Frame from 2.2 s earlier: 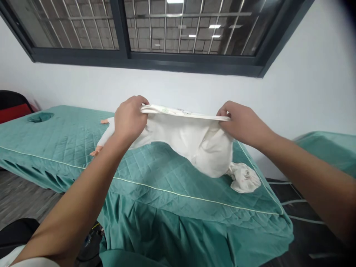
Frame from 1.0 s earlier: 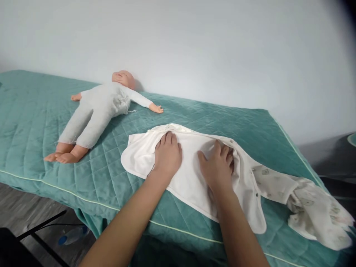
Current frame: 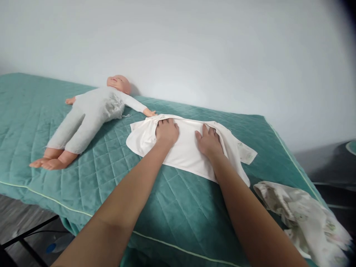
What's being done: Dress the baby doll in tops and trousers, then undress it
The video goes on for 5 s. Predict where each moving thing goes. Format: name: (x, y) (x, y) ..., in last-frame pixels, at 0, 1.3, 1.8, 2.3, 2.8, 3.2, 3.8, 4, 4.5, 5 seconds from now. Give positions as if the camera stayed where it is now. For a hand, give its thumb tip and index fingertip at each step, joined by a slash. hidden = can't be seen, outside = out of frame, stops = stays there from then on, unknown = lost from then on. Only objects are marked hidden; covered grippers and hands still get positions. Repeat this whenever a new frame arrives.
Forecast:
white patterned baby top: (187, 147) (183, 144) (190, 143) (190, 145) (193, 145) (188, 147) (193, 144) (194, 145) (194, 143) (189, 148)
left hand: (176, 124)/(170, 120) (149, 136)/(152, 129) (132, 120)/(132, 122) (136, 128)/(131, 126) (170, 151)/(175, 149) (172, 159)/(178, 156) (142, 140)/(144, 138) (154, 145)/(156, 146) (149, 143)/(150, 141) (149, 142)/(149, 140)
right hand: (198, 131)/(205, 124) (183, 153)/(193, 142) (168, 126)/(168, 121) (161, 129)/(159, 124) (168, 121)/(165, 118) (186, 124)/(181, 120) (164, 127)/(163, 115) (165, 126)/(165, 117) (166, 122)/(166, 113) (227, 132)/(226, 127)

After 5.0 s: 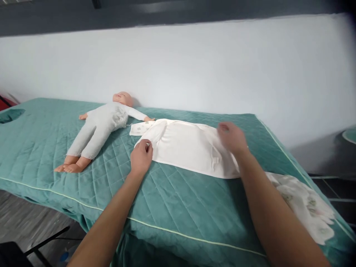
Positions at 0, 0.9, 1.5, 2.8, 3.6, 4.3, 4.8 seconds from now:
white patterned baby top: (186, 147) (185, 148) (184, 147) (196, 141) (193, 140) (185, 143) (186, 143)
right hand: (218, 130)/(217, 126) (210, 140)/(212, 136) (219, 135)/(215, 128) (163, 131)/(165, 118) (159, 134)/(156, 126) (189, 137)/(198, 130) (189, 136)/(197, 130)

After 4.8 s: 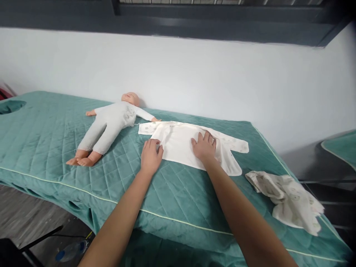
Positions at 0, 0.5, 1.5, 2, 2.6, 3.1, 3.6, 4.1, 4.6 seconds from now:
white patterned baby top: (187, 145) (187, 145) (196, 154) (196, 154) (196, 154) (176, 149) (176, 148) stops
baby doll with white cloth body: (113, 119) (113, 119) (118, 117) (156, 112) (198, 141) (198, 148) (201, 148) (201, 150) (199, 145)
left hand: (160, 146)/(160, 144) (160, 146)/(160, 144) (102, 115)/(108, 122) (144, 110)/(150, 114) (186, 133)/(187, 141) (170, 132)/(170, 132) (158, 126)/(158, 127) (166, 129)/(165, 130) (163, 134)/(161, 135)
right hand: (194, 138)/(200, 133) (194, 138)/(202, 130) (127, 98)/(139, 98) (161, 78)/(174, 80) (204, 114)/(213, 111) (170, 126)/(170, 122) (167, 126)/(171, 124) (170, 129)/(174, 127) (189, 121)/(191, 115)

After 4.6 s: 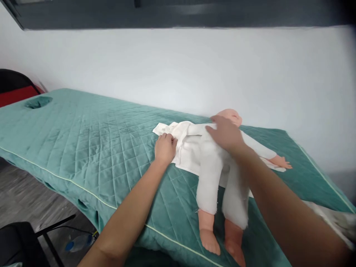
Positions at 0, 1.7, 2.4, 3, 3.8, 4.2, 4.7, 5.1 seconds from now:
white patterned baby top: (190, 152) (200, 138) (201, 148) (205, 151) (201, 149) (192, 152) (218, 174) (218, 164)
baby doll with white cloth body: (220, 157) (211, 158) (211, 158) (211, 158) (211, 158) (211, 158) (200, 149) (204, 155)
left hand: (176, 139)/(174, 140) (233, 161)/(232, 159) (171, 148)/(170, 137) (156, 129)/(161, 120) (171, 142)/(178, 133) (214, 129)/(219, 124) (251, 151)/(251, 147) (241, 139)/(246, 136)
right hand: (209, 127)/(211, 120) (233, 141)/(230, 133) (211, 119)/(212, 117) (211, 122)/(210, 121) (238, 129)/(237, 127) (261, 155)/(261, 150) (254, 156)/(259, 161) (257, 153)/(264, 158)

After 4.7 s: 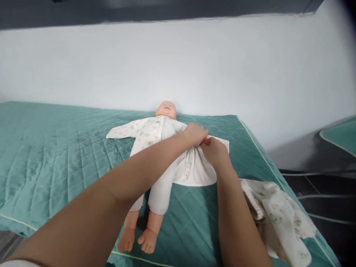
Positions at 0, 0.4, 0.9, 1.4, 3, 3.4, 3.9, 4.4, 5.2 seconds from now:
white patterned baby top: (186, 165) (186, 157) (188, 152) (187, 154) (175, 152) (157, 148) (157, 144) (143, 142) (151, 142)
baby doll with white cloth body: (159, 145) (158, 150) (152, 150) (152, 151) hidden (149, 153) stops
left hand: (201, 138)/(203, 135) (190, 129)/(195, 125) (188, 135)/(189, 132) (185, 136)/(187, 135) unknown
right hand: (201, 143)/(204, 147) (204, 139)/(209, 143) (231, 128)/(228, 132) (229, 117)/(224, 129) (181, 133)/(183, 135) (160, 153)/(159, 141) (166, 146)/(165, 142) (152, 166)/(146, 152) (174, 164)/(177, 156)

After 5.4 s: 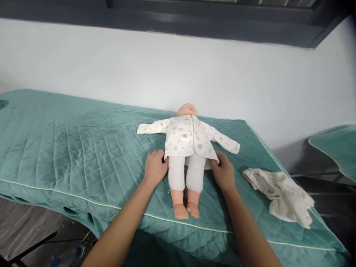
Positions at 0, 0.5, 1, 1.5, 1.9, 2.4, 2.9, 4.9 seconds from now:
left hand: (165, 157)/(165, 161) (164, 158)/(167, 154) (157, 156)/(161, 155) (150, 139)/(147, 127) (148, 135)/(141, 124) (144, 136)/(136, 126) (143, 135)/(135, 127) (164, 144)/(166, 143)
right hand: (210, 157)/(209, 151) (208, 157)/(207, 144) (202, 159)/(196, 151) (224, 140)/(228, 138) (223, 135)/(230, 129) unknown

